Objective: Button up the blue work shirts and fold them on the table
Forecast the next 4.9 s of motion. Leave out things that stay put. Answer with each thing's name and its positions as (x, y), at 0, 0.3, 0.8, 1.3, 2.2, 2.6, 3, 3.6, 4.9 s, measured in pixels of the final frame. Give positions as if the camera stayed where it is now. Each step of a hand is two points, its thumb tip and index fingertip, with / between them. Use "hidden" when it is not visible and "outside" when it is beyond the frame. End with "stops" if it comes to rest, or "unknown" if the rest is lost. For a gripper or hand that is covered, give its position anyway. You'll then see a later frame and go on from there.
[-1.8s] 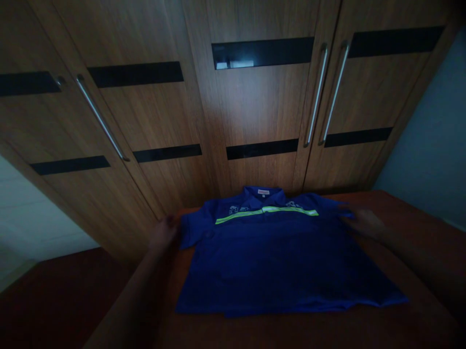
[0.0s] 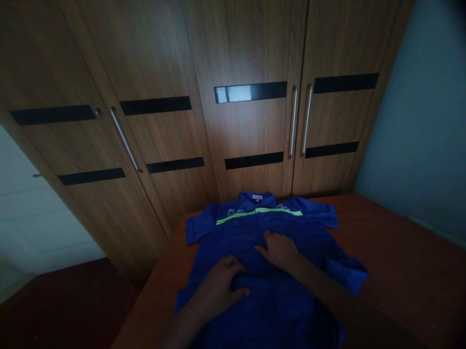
blue short-sleeved work shirt with reflective stripe: (264, 271) (264, 270) (258, 263) stops
left hand: (247, 297)/(249, 279) (250, 288)/(256, 281) (240, 253)/(247, 253) (252, 292)/(264, 287) (260, 326)/(271, 325) (261, 322)/(269, 323) (277, 311)/(282, 314) (267, 298)/(268, 304) (265, 294)/(269, 302)
right hand: (261, 248)/(266, 242) (265, 228)/(264, 230) (266, 228)/(262, 223) (291, 331)/(277, 310) (287, 331)/(279, 331) (287, 324)/(280, 327) (278, 288)/(281, 297) (281, 296)/(274, 296) (279, 292)/(267, 286)

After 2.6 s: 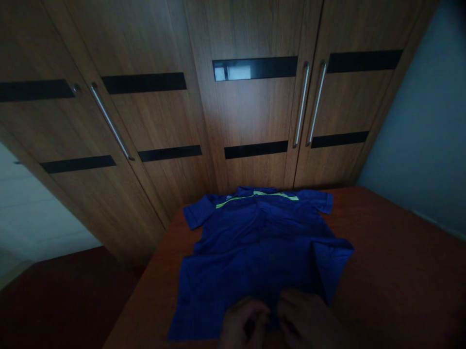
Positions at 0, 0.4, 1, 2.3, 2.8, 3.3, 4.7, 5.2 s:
left hand: (263, 320)/(271, 321) (280, 310)/(284, 311) (270, 296)/(271, 302) (267, 291)/(272, 299) (265, 289)/(269, 299) (270, 292)/(274, 304) (267, 291)/(270, 297) (248, 298)/(250, 299)
right hand: (290, 320)/(282, 323) (282, 286)/(285, 295) (286, 295)/(278, 295) (284, 292)/(270, 284) (279, 289)/(266, 289) (281, 285)/(270, 283) (274, 288)/(270, 288) (312, 256)/(308, 255)

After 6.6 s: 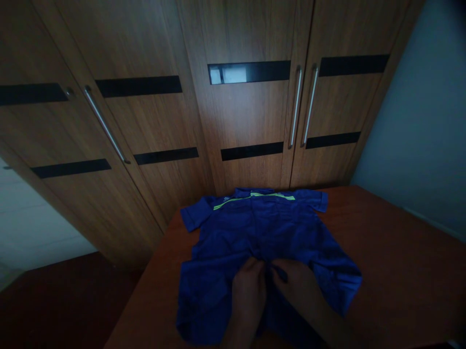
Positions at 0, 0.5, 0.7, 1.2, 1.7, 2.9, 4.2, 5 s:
blue short-sleeved work shirt with reflective stripe: (260, 256) (260, 256) (262, 256) (262, 264) (266, 267) (262, 262) (264, 255) (264, 254)
left hand: (259, 270)/(271, 274) (262, 272)/(276, 268) (253, 268)/(265, 262) (224, 260)/(234, 250) (261, 247)/(263, 244) (228, 227)/(235, 222) (256, 227)/(261, 220) (254, 227)/(260, 222)
right hand: (276, 269)/(269, 271) (275, 264)/(268, 261) (286, 257)/(279, 251) (308, 248)/(301, 245) (273, 241)/(268, 240) (294, 223)/(291, 219) (265, 224)/(261, 223) (263, 225)/(258, 222)

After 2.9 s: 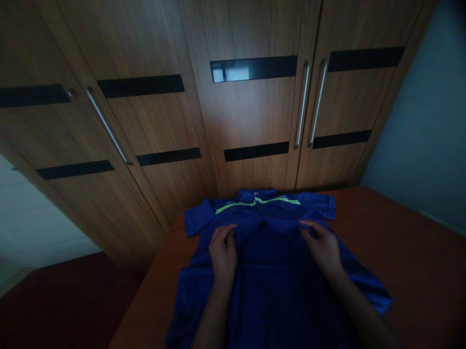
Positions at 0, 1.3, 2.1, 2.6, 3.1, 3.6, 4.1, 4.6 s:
blue short-sleeved work shirt with reflective stripe: (268, 269) (270, 261) (270, 260) (270, 261) (269, 260) (268, 266) (267, 272) (265, 266)
left hand: (232, 232)/(240, 227) (261, 231)/(266, 224) (259, 231)/(266, 226) (260, 231)/(266, 226) (241, 222)/(248, 214) (227, 246)/(236, 241) (252, 249)/(256, 239) (254, 239)/(256, 237)
right hand: (302, 228)/(298, 223) (271, 228)/(266, 227) (269, 229)/(264, 225) (270, 231)/(265, 229) (290, 215)/(284, 210) (306, 238)/(297, 233) (267, 246)/(259, 240) (267, 238)/(260, 236)

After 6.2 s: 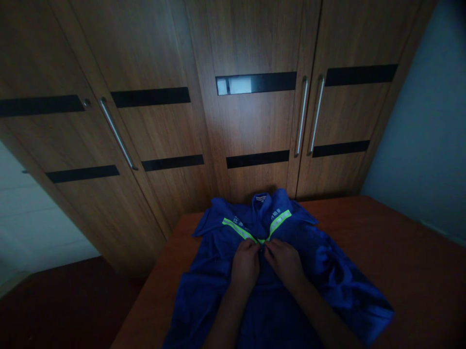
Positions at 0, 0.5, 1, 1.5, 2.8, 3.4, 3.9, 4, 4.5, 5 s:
blue short-sleeved work shirt with reflective stripe: (267, 275) (268, 275) (270, 281) (261, 254) (171, 226) (184, 235) (177, 239) (180, 236) stops
blue work shirt with reflective stripe and white Anji logo: hidden hidden hidden hidden (255, 258) (282, 255) (284, 254) (284, 254) (285, 253) (285, 264)
left hand: (255, 252)/(264, 254) (226, 232)/(226, 227) (212, 298)/(212, 267) (193, 247)/(192, 231) (168, 231)/(148, 216) (183, 244)/(196, 223) (194, 260)/(213, 235) (214, 270)/(232, 249) (223, 267)/(232, 255) (245, 262)/(237, 245)
right hand: (268, 248)/(263, 247) (306, 221)/(305, 215) (327, 278)/(323, 267) (318, 221)/(317, 215) (246, 261)/(243, 243) (289, 261)/(279, 249) (261, 267)/(266, 248) (247, 272)/(258, 249) (259, 252)/(255, 250) (278, 247)/(272, 249)

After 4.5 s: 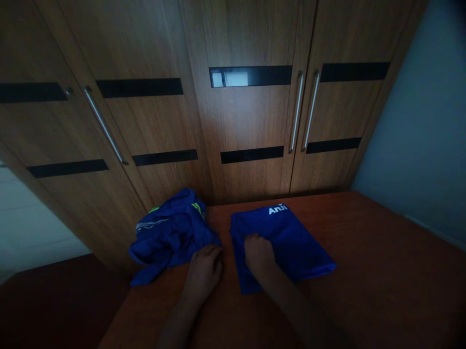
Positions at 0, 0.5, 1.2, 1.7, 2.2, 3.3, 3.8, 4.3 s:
blue work shirt with reflective stripe and white Anji logo: (277, 246) (277, 256) (268, 251) (273, 270) (273, 271) (271, 261) stops
left hand: (216, 261)/(225, 250) (238, 256)/(230, 239) (231, 247)/(232, 228) (196, 259)/(195, 246) (191, 276)/(212, 258) (229, 234)/(226, 224) (217, 215)/(219, 213) (185, 205)/(186, 201)
right hand: (252, 246)/(248, 245) (271, 240)/(265, 243) (296, 224)/(290, 217) (356, 245)/(348, 244) unknown

